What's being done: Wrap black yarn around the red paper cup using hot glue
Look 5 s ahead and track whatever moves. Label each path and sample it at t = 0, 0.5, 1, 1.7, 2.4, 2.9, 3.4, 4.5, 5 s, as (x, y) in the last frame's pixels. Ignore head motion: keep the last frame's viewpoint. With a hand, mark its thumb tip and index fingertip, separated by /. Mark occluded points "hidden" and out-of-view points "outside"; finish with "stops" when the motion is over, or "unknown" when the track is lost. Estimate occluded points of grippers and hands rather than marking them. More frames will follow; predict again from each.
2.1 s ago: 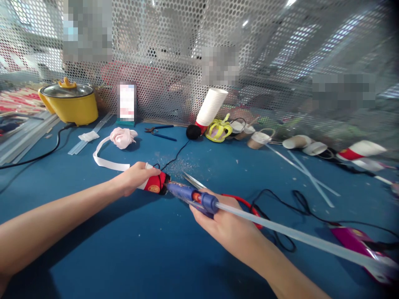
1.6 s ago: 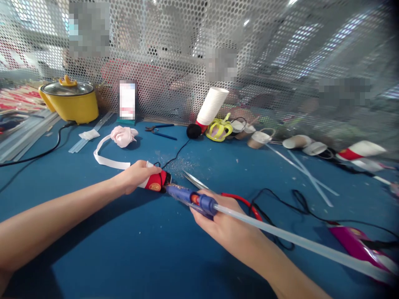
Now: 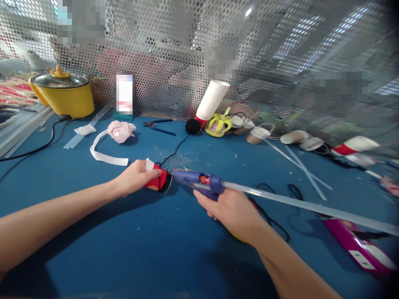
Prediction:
red paper cup: (158, 179) (158, 179) (156, 178) (156, 176) (156, 177) (158, 177) (160, 177) (158, 170) (162, 178)
blue hot glue gun: (201, 182) (201, 181) (201, 190) (193, 200) (200, 191) (205, 182) (207, 178) hidden (221, 163)
left hand: (162, 170)/(150, 178) (163, 173)/(150, 179) (162, 168)/(153, 177) (160, 168)/(155, 177) (161, 169)/(151, 177) (161, 173)/(153, 179) (162, 179)/(149, 184) (159, 176)/(147, 182) (164, 180)/(152, 185)
right hand: (196, 190)/(203, 204) (197, 189)/(206, 203) (199, 195)/(196, 200) (196, 203)/(196, 210) (196, 199)/(199, 208) (197, 192)/(203, 202) (198, 188)/(205, 197) (190, 147)/(188, 159) (164, 165)/(160, 164)

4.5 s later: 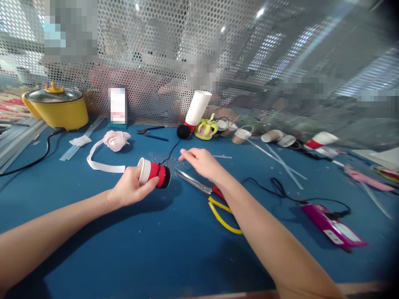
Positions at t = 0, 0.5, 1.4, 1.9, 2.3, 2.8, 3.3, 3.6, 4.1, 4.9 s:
red paper cup: (155, 174) (159, 181) (160, 184) (161, 184) (160, 183) (160, 182) (159, 181) (158, 181) (154, 176) (157, 181)
left hand: (156, 179)/(145, 185) (160, 182)/(150, 188) (163, 181)/(156, 184) (164, 184)/(157, 187) (163, 185)/(159, 188) (162, 185)/(159, 188) (162, 179)/(158, 183) (163, 178)/(157, 180) (158, 167)/(157, 172) (163, 175)/(160, 181)
right hand: (182, 151)/(181, 161) (160, 168)/(156, 167) (170, 156)/(172, 161) (169, 158)/(171, 163) (167, 160)/(168, 166) (165, 162)/(167, 169) (163, 164)/(165, 171) (163, 164)/(165, 172) (169, 158)/(173, 170) (178, 167)/(173, 172)

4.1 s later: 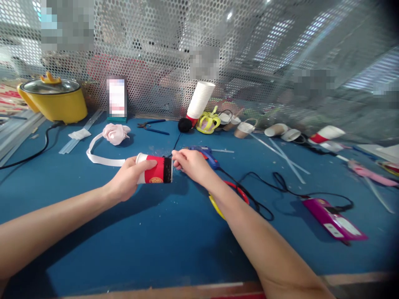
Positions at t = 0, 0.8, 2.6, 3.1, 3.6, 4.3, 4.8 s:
red paper cup: (155, 169) (158, 175) (156, 179) stops
blue hot glue gun: (207, 154) (207, 154) (201, 179) (198, 188) (196, 192) (198, 188) (199, 181)
left hand: (159, 161)/(157, 165) (164, 169)/(160, 175) (160, 166)/(152, 180) (160, 166)/(148, 178) (159, 165)/(147, 177) (160, 166)/(147, 178) (161, 168)/(154, 182)
right hand: (171, 152)/(174, 164) (179, 161)/(174, 166) (194, 187)/(196, 193) (195, 193)/(191, 198) (194, 196)/(190, 198) (194, 194)/(189, 199) (197, 190)/(193, 195)

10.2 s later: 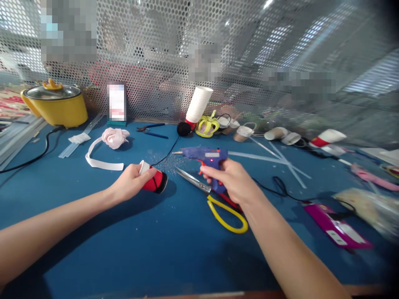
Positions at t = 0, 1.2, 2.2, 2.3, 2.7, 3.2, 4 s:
red paper cup: (154, 179) (158, 186) (160, 186) (160, 185) (159, 185) (157, 179) (159, 188)
black yarn: (168, 154) (174, 159) (175, 159) (175, 159) (174, 158) (175, 157) (175, 162)
left hand: (156, 169)/(148, 183) (164, 175)/(155, 187) (164, 181)/(160, 189) (165, 182)/(161, 190) (163, 183)/(157, 194) (159, 179)/(161, 186) (166, 180)/(162, 186)
right hand: (199, 167)/(204, 166) (167, 161)/(167, 165) (171, 157)/(173, 166) (169, 158)/(171, 167) (166, 163)/(169, 173) (170, 158)/(173, 171) (185, 163)/(171, 167)

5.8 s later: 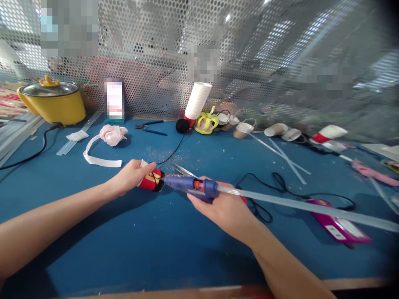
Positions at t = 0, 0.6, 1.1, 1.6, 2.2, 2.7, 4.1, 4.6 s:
blue hot glue gun: (195, 187) (190, 192) (192, 190) (194, 189) (193, 191) (193, 191) (194, 189) (191, 196)
right hand: (190, 193)/(192, 195) (190, 196)/(192, 202) (191, 195)/(191, 199) (193, 192)/(191, 196) (192, 195)/(192, 201) (194, 195)/(191, 200) (195, 194)/(189, 196) (192, 199)/(192, 204)

